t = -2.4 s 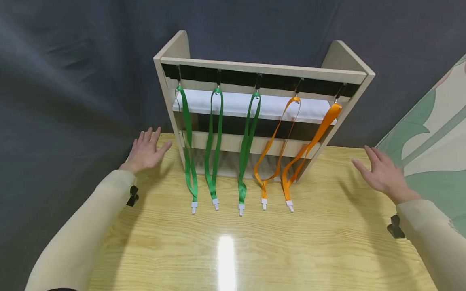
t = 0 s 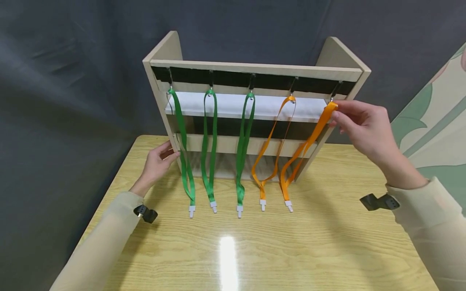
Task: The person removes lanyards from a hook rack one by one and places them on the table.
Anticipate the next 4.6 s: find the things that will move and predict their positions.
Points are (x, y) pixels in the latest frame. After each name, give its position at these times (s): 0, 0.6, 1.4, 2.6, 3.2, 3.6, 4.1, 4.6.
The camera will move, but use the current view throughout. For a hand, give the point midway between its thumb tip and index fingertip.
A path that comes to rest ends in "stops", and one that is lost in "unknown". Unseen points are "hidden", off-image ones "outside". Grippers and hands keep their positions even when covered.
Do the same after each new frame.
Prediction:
orange lanyard: (305, 147) (313, 147) (365, 137) (386, 123) (369, 145) (357, 147) (344, 160) (335, 170)
right hand: (336, 111) (352, 110) (414, 78) (442, 65) (409, 94) (388, 110) (380, 133) (364, 162)

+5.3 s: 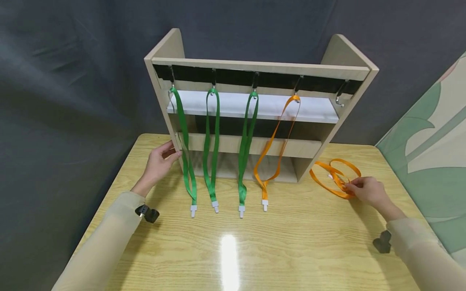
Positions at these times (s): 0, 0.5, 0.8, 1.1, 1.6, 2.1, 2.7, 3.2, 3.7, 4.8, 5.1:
orange lanyard: (273, 150) (273, 150) (273, 150) (273, 150) (273, 150) (273, 150) (274, 150) (279, 149) (303, 148) (361, 145) (369, 154)
right hand: (352, 187) (355, 185) (360, 172) (347, 159) (313, 118) (302, 107) (302, 109) (315, 103) (345, 97) (428, 88) unknown

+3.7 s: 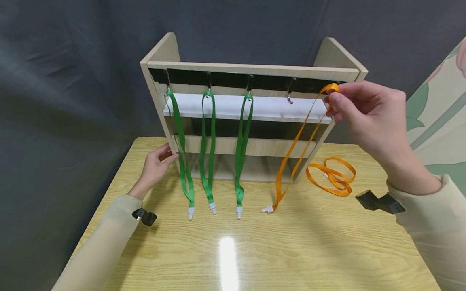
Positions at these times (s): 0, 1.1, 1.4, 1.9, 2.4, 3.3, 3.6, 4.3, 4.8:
orange lanyard: (297, 148) (353, 145) (360, 152) (372, 166) (385, 179) (352, 217) (348, 222) (341, 223) (340, 222)
right hand: (336, 98) (414, 88) unknown

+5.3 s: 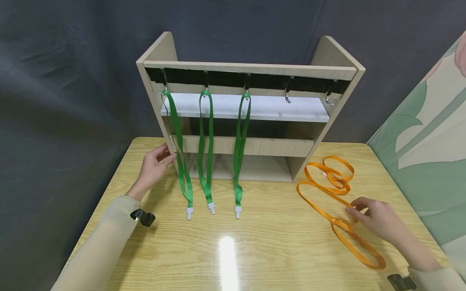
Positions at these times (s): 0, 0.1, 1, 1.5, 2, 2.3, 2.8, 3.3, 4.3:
green lanyard: (240, 151) (240, 151) (240, 151) (240, 151) (239, 152) (239, 152) (242, 153) (251, 149) (291, 136)
right hand: (352, 208) (350, 204) (277, 151) (256, 118) (248, 104) (249, 103) (255, 102) (267, 96) (324, 72)

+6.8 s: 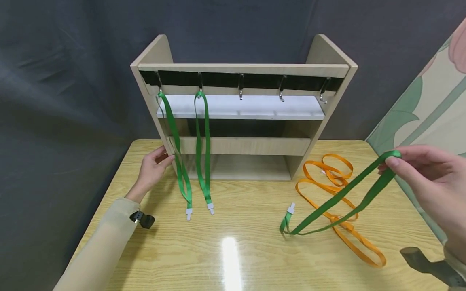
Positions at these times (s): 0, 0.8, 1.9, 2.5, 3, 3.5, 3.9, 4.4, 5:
green lanyard: (340, 199) (319, 218) (303, 226) (298, 228) (297, 229) (292, 232) stops
right hand: (391, 159) (350, 174) (310, 202) (307, 219) (308, 224) (295, 210) (250, 165) (220, 118) (204, 102)

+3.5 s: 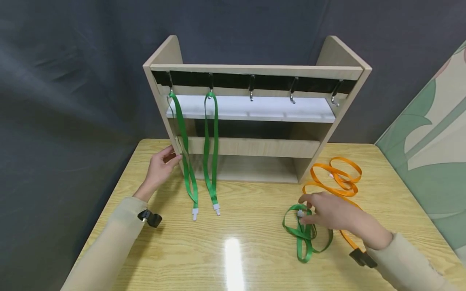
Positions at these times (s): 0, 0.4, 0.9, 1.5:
right hand: (303, 213) (258, 167) (230, 119) (215, 103)

